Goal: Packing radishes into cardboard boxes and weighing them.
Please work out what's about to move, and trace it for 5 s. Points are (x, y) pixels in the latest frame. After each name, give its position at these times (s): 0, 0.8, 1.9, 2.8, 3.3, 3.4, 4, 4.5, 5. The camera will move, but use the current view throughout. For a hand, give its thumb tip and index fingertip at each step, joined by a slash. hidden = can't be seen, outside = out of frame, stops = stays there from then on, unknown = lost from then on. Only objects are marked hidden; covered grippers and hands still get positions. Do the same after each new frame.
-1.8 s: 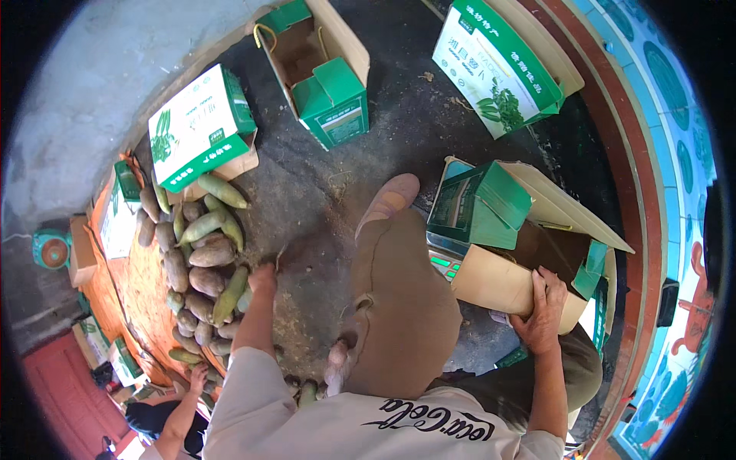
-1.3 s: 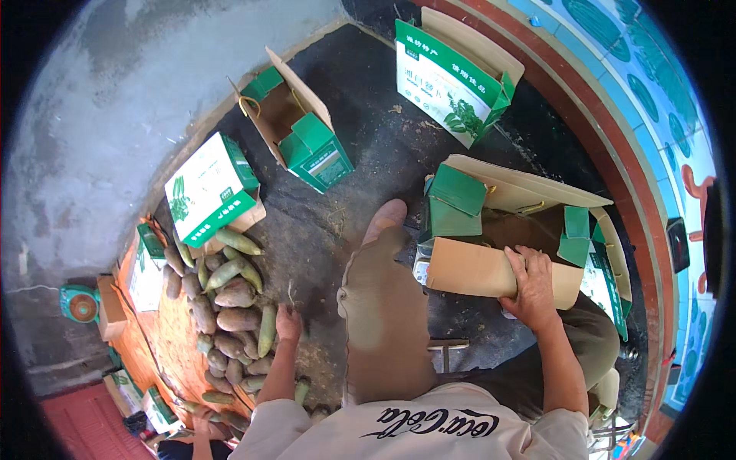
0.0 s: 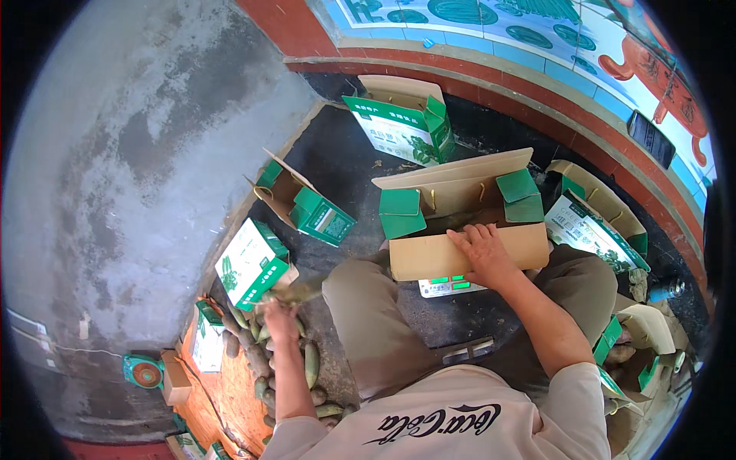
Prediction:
long green radish: (296, 293) (453, 203) hidden hidden hidden hidden hidden (451, 222) hidden
long green radish: hidden hidden hidden (316, 374) (319, 389) (319, 391) (356, 353) (300, 263) (415, 209)
left hand: (275, 299)/(280, 296) (401, 190)/(412, 190) (322, 327)/(323, 327) (327, 363)/(313, 362) (331, 367)/(324, 362) (333, 368)/(327, 364) (353, 336)/(339, 329) (278, 271)/(270, 269) (388, 200)/(378, 195)
right hand: (468, 276)/(454, 231) (464, 271)/(446, 231) (475, 272)/(451, 230) (489, 267)/(461, 228) (494, 267)/(466, 229) (492, 267)/(465, 228) (484, 274)/(458, 231) (471, 276)/(452, 230) (462, 273)/(448, 231)

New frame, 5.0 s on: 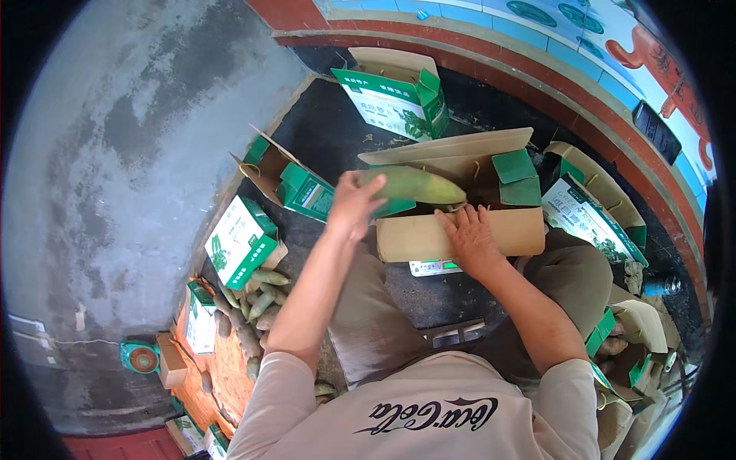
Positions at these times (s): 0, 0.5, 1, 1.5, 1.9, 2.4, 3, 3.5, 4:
long green radish: (412, 185) (451, 202) stops
tapered green radish: hidden hidden hidden hidden hidden (357, 379) (349, 336) (339, 351) (317, 329)
left hand: (382, 175)/(373, 170) (332, 191)/(337, 182) (336, 299)/(335, 297) (358, 337)/(357, 333) (373, 357)/(369, 349) (377, 357)/(374, 353) (354, 340)/(351, 328) (371, 337)/(371, 332) (315, 318)/(312, 312)
right hand: (458, 254)/(446, 210) (461, 241)/(444, 211) (469, 253)/(451, 209) (467, 255)/(448, 210) (469, 257)/(448, 209) (470, 254)/(444, 208) (476, 251)/(450, 207) (476, 255)/(450, 209) (466, 249)/(446, 208)

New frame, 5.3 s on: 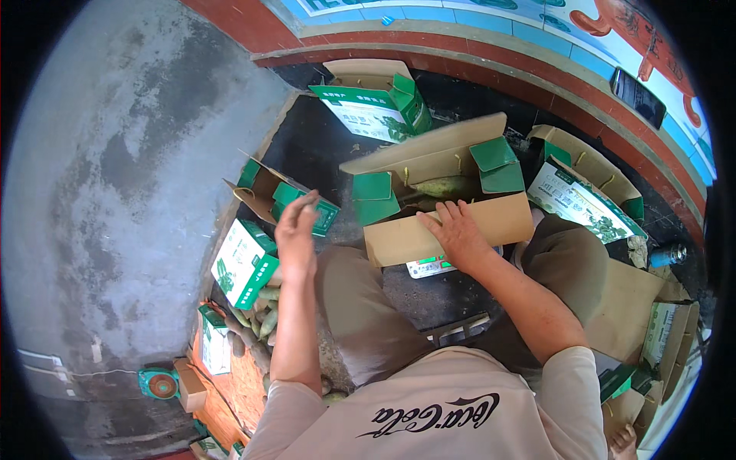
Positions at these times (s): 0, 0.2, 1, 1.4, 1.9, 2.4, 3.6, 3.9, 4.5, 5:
thick dull green radish: hidden hidden hidden hidden (364, 381) (363, 357) (375, 354) (356, 334) (279, 246) (400, 187)
left hand: (311, 209)/(313, 196) (288, 247)/(289, 240) (373, 354)/(371, 350) (384, 381)/(380, 373) (384, 383)/(379, 378) (404, 378)/(402, 374) (390, 331)/(388, 330) (366, 332)/(359, 328) (271, 260)/(245, 253) (378, 191)/(364, 181)
right hand: (444, 236)/(424, 212) (445, 237)/(424, 212) (466, 249)/(432, 209) (458, 248)/(423, 209) (467, 247)/(429, 207) (465, 247)/(426, 208) (466, 253)/(432, 210) (461, 253)/(431, 210) (446, 239)/(423, 211) (443, 236)/(421, 210)

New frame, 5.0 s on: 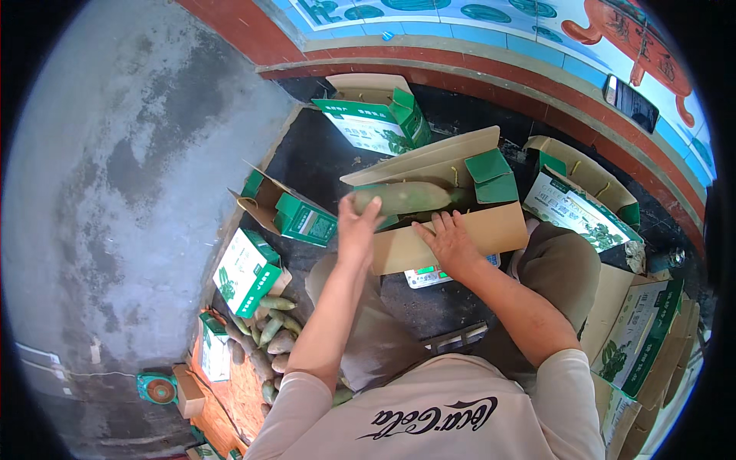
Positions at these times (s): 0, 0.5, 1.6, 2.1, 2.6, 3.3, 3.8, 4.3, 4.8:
thick dull green radish: (400, 198) (448, 209) stops
plump brown radish: hidden hidden hidden hidden hidden hidden (284, 292) (344, 195) (421, 205)
left hand: (379, 201)/(366, 191) (308, 228)/(305, 212) (354, 335)/(353, 334) (364, 347)/(360, 348) (375, 353)/(368, 354) (382, 279)/(369, 279) (305, 293)/(277, 290) (359, 208)/(322, 179) (415, 220)/(413, 191)
right hand: (441, 245)/(421, 220) (443, 247)/(423, 223) (453, 257)/(425, 222) (455, 254)/(426, 220) (460, 260)/(426, 221) (458, 270)/(427, 224) (448, 269)/(423, 223) (440, 262)/(420, 222) (435, 254)/(420, 226)

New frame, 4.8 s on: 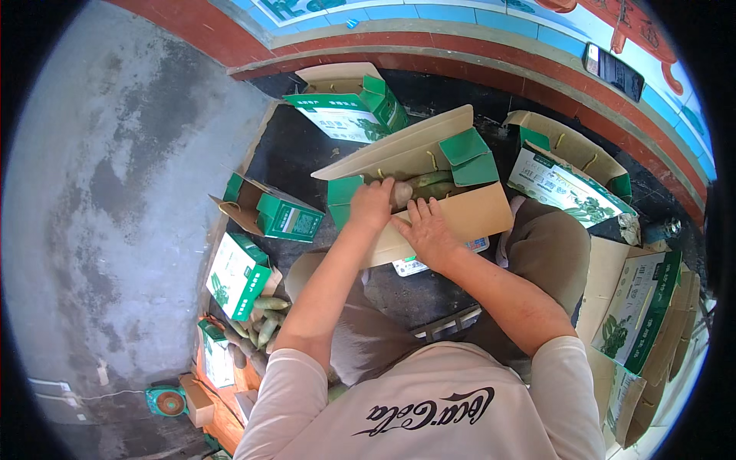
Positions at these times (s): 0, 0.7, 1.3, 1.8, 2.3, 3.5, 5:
short green radish: hidden hidden hidden hidden (349, 375) (355, 383) (428, 181)
left hand: (394, 209)/(390, 179) (278, 244)/(274, 236) (356, 334)/(354, 330) (374, 352)/(369, 347) (377, 349)/(374, 334) (352, 358)/(346, 357) (352, 185)/(350, 175)
right hand: (418, 241)/(399, 215) (423, 243)/(398, 212) (430, 247)/(402, 210) (434, 253)/(399, 214) (445, 247)/(402, 208) (433, 249)/(399, 211) (415, 239)/(399, 221)

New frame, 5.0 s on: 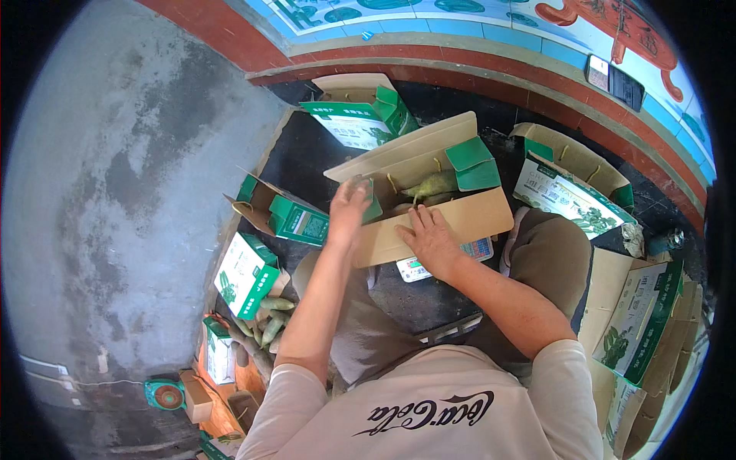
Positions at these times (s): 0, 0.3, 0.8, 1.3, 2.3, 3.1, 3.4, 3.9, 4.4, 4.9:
oblong brown radish: (335, 341) (335, 341) (335, 341) (335, 341) (346, 337) (322, 324) (314, 319) (283, 219) (399, 190) (391, 188)
left hand: (362, 189)/(361, 179) (287, 243)/(290, 233) (340, 336)/(340, 333) (370, 363)/(363, 360) (369, 344)/(367, 335) (358, 346)/(353, 342) (328, 322)/(310, 319) (287, 228)/(262, 212) (399, 198)/(388, 164) (368, 204)/(362, 184)
right hand: (420, 244)/(405, 226) (419, 245)/(405, 225) (428, 240)/(417, 212) (527, 142)/(521, 122) (548, 177)/(549, 163) (532, 183)/(534, 166) (523, 186)/(523, 167) (500, 199)/(500, 181) (496, 204)/(496, 186) (492, 204)/(493, 187)

